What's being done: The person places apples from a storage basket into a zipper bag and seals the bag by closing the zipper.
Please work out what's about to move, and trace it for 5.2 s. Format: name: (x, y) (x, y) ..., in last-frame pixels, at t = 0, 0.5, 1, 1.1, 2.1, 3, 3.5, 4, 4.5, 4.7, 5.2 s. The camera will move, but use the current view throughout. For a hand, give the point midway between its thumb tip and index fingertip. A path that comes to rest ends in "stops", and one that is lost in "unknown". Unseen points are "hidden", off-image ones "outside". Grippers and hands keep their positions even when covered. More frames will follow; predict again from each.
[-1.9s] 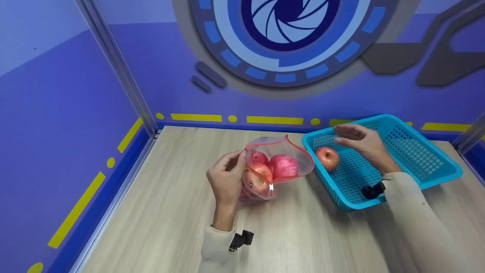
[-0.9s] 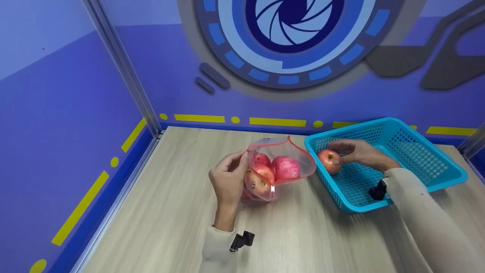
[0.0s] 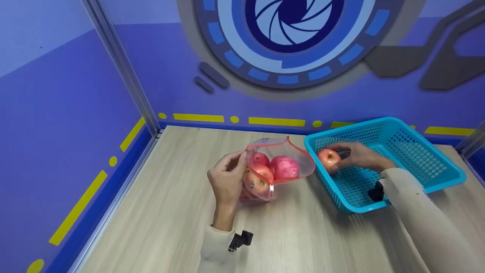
red-orange apple: (328, 160) (328, 156) (332, 138) (333, 136) (323, 142) (290, 155) (274, 154) (259, 156) (253, 154) stops
clear zipper bag with apples: (274, 169) (274, 170) (274, 170) (274, 170) (274, 170) (268, 173) (266, 175) (265, 176) (269, 172) stops
right hand: (330, 161) (331, 156) (338, 139) (339, 137) (333, 142) (301, 155) (285, 155) (278, 156) (287, 149) (290, 144) (284, 146)

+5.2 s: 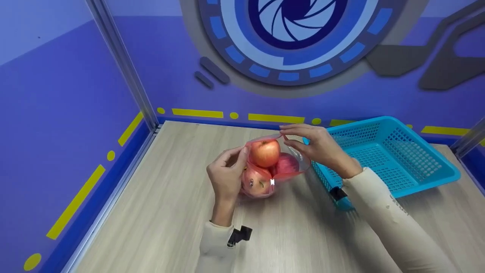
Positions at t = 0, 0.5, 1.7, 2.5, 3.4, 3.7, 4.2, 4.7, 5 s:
clear zipper bag with apples: (271, 168) (274, 167) (273, 154) (267, 154) (256, 156) stops
left hand: (250, 152) (257, 156) (258, 171) (240, 156) (221, 150) (222, 152) (222, 152) (226, 152) (226, 152)
right hand: (285, 142) (285, 139) (303, 132) (305, 144) (306, 131) (308, 134) (310, 136) (311, 136) (307, 133)

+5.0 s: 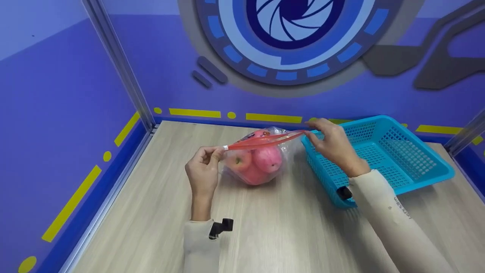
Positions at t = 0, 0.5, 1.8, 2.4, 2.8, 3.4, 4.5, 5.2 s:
left hand: (225, 151) (230, 154) (233, 158) stops
right hand: (305, 132) (262, 146) (235, 157) (242, 157) (251, 154) (265, 155) (270, 155) (280, 152)

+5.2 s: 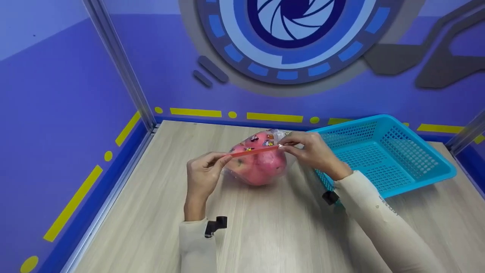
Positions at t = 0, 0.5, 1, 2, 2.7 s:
left hand: (234, 159) (232, 159) (227, 156) (239, 174) (238, 169)
right hand: (281, 151) (295, 146) (304, 143) (307, 158) (298, 161)

